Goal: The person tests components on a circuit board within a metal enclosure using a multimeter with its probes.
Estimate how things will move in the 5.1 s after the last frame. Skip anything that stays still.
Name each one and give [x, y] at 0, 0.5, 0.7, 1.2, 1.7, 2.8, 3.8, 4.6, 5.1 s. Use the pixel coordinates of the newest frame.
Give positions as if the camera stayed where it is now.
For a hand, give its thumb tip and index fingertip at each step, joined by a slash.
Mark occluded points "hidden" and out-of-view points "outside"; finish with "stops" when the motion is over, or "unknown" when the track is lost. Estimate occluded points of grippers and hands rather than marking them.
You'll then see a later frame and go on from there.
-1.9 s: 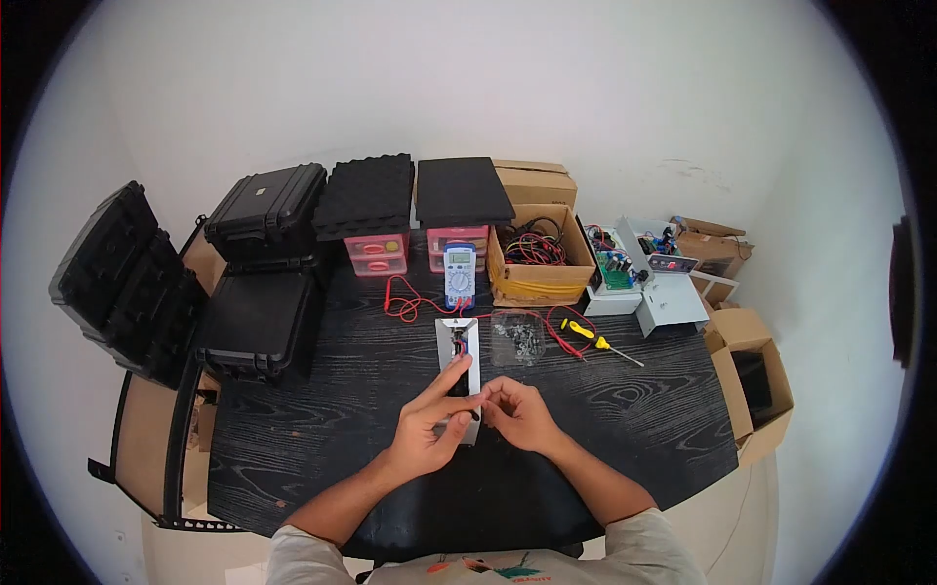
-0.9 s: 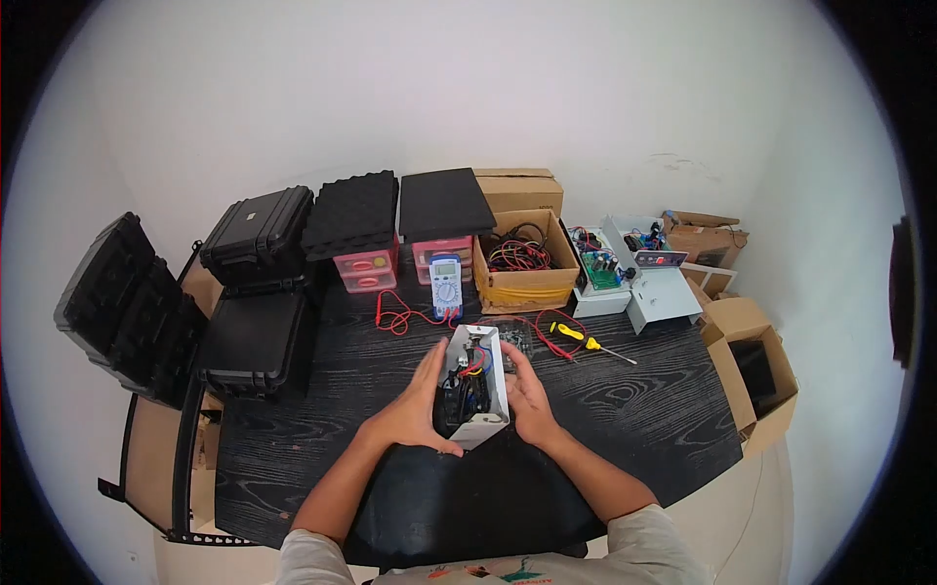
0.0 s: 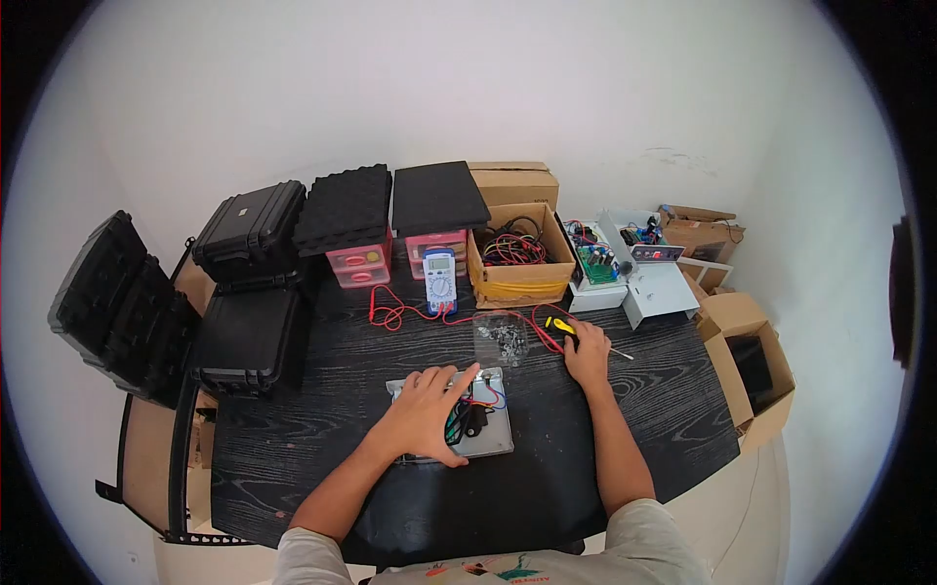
yellow and black screwdriver: [581, 336] [575, 321] [522, 382] [479, 412] [475, 413] [472, 417] [510, 395] [570, 367] [570, 370]
left hand: [462, 457]/[472, 367] [468, 462]/[454, 372] [470, 462]/[442, 372] unknown
right hand: [569, 340]/[572, 322] [571, 332]/[585, 305] [530, 382]/[560, 331] [486, 419]/[495, 382] [479, 424]/[486, 395] [473, 429]/[481, 398] [510, 392]/[532, 342] [556, 363]/[557, 342] [514, 338]/[517, 338]

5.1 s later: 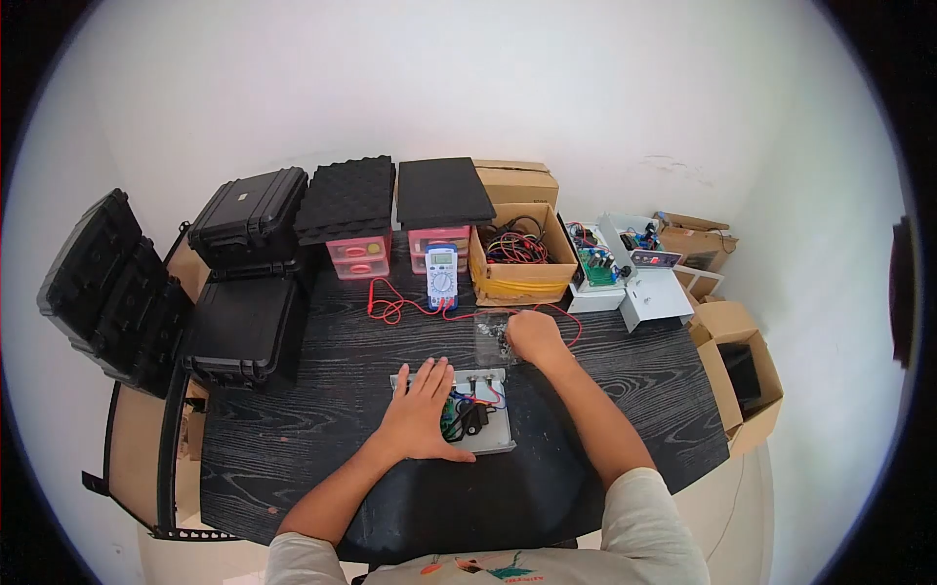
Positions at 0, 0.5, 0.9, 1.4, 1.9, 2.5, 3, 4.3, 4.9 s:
right hand: [514, 336]/[516, 336] [507, 336]/[507, 334] [478, 401]/[474, 392] [477, 410]/[471, 398] [507, 348]/[505, 346] [506, 353]/[505, 347] [487, 400]/[483, 395] [488, 408]/[482, 404] [486, 424]/[490, 399]

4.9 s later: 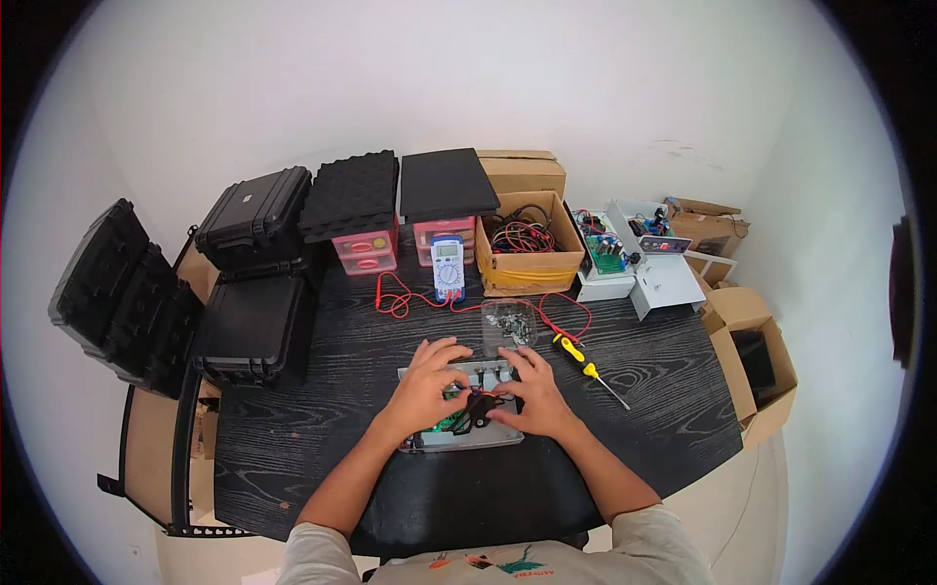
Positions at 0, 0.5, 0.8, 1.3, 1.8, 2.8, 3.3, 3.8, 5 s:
open metal enclosure with circuit board: [461, 407] [460, 406] [460, 406] [459, 407] [461, 407] [460, 407] [461, 407] [462, 406] [453, 363]
left hand: [466, 394]/[462, 386] [466, 400]/[466, 395] [465, 401]/[469, 395] [464, 399]/[464, 394] [464, 407]/[472, 397] [460, 409]/[470, 399] [465, 414]/[471, 402] [463, 411]/[466, 400] [451, 426]/[448, 363]
right hand: [493, 417]/[497, 391] [490, 424]/[493, 395] [489, 424]/[494, 396] [489, 423]/[494, 395] [489, 422]/[494, 395] [489, 423]/[495, 394] [490, 424]/[495, 394] [490, 424]/[496, 395] [494, 434]/[505, 352]

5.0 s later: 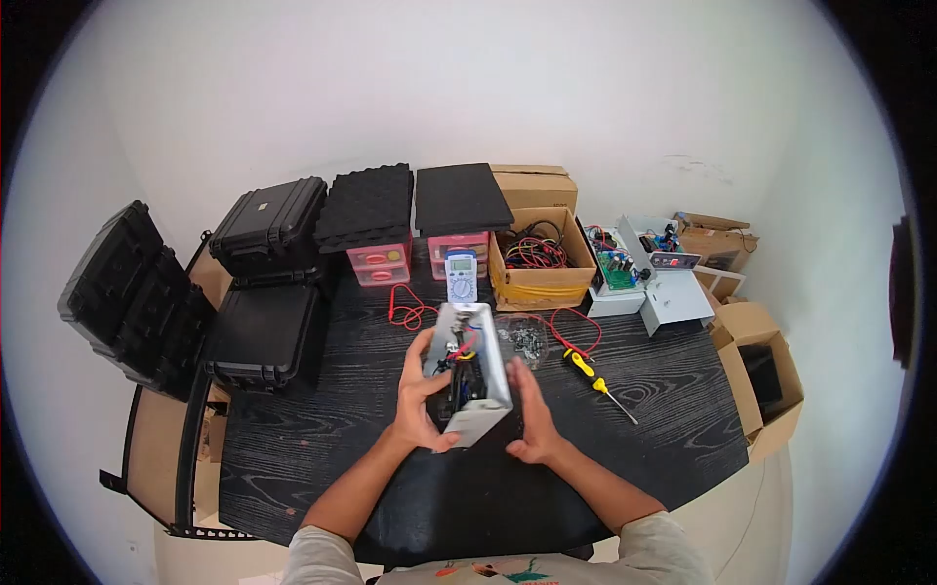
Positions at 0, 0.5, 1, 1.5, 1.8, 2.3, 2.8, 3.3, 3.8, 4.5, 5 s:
open metal enclosure with circuit board: [467, 376] [459, 392] stops
left hand: [462, 438]/[461, 376] [454, 455]/[468, 389] [459, 459]/[469, 391] [442, 455]/[458, 394] [440, 446]/[440, 363] [459, 431]/[460, 365] [452, 430]/[485, 379] [471, 434]/[489, 387] stops
right hand: [505, 446]/[517, 366] [473, 455]/[479, 387] [490, 398]/[486, 387] [489, 387]/[488, 382] [490, 387]/[489, 381] [490, 386]/[490, 382] [488, 387]/[489, 381] [527, 327]/[528, 323] [524, 329]/[526, 331] [520, 333]/[519, 324] [519, 337]/[518, 327]

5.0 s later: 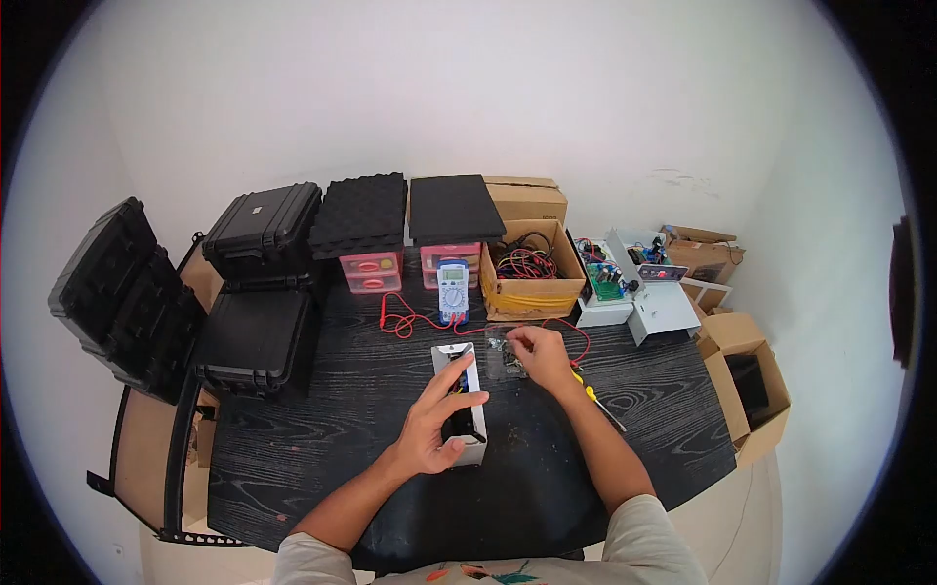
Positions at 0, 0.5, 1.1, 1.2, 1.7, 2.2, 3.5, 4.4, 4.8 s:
small metal nut: [508, 338] [481, 385] [481, 384] [482, 383] [480, 383] [482, 385] hidden hidden hidden
right hand: [511, 345]/[509, 336] [480, 389]/[479, 370] [480, 392]/[487, 372] [480, 391]/[486, 373] [480, 391]/[482, 375] [480, 388]/[479, 376] [486, 402]/[481, 387] [481, 394]/[482, 387] [481, 395]/[480, 386]

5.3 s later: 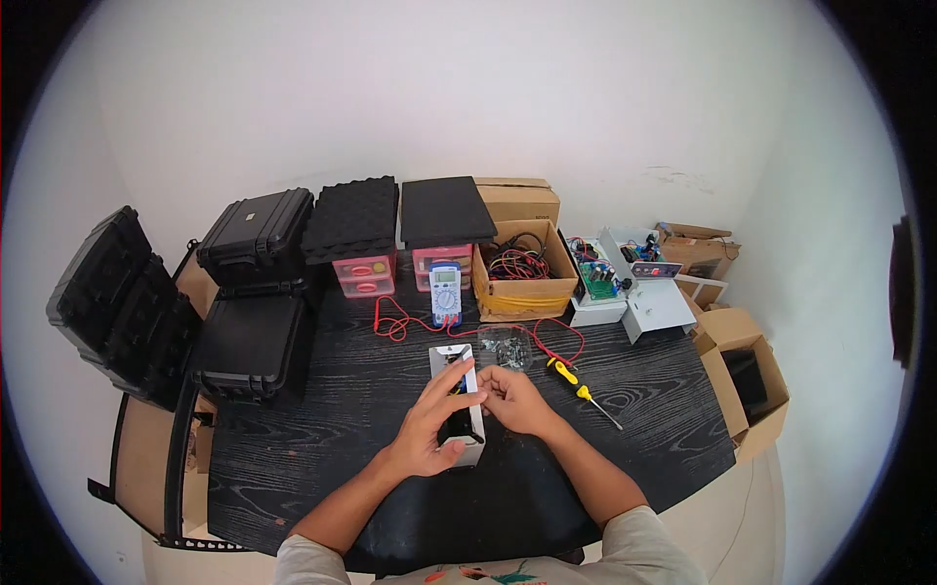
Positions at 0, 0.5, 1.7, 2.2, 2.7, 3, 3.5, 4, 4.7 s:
open metal enclosure with circuit board: [458, 405] [487, 399] [455, 424] stops
yellow and black screwdriver: [581, 390] [581, 390] [551, 358] [488, 369] [470, 379] [466, 381] [471, 384] [470, 382] [488, 406]
left hand: [471, 445]/[483, 392] [478, 462]/[449, 360] [470, 468]/[458, 381] unknown
right hand: [476, 391]/[474, 387] [513, 363]/[507, 341] [558, 353]/[562, 308] [506, 362]/[518, 312] [483, 378]/[481, 335] [474, 389]/[472, 347] [474, 391]/[474, 349] [468, 394]/[477, 348] [485, 419]/[507, 371]

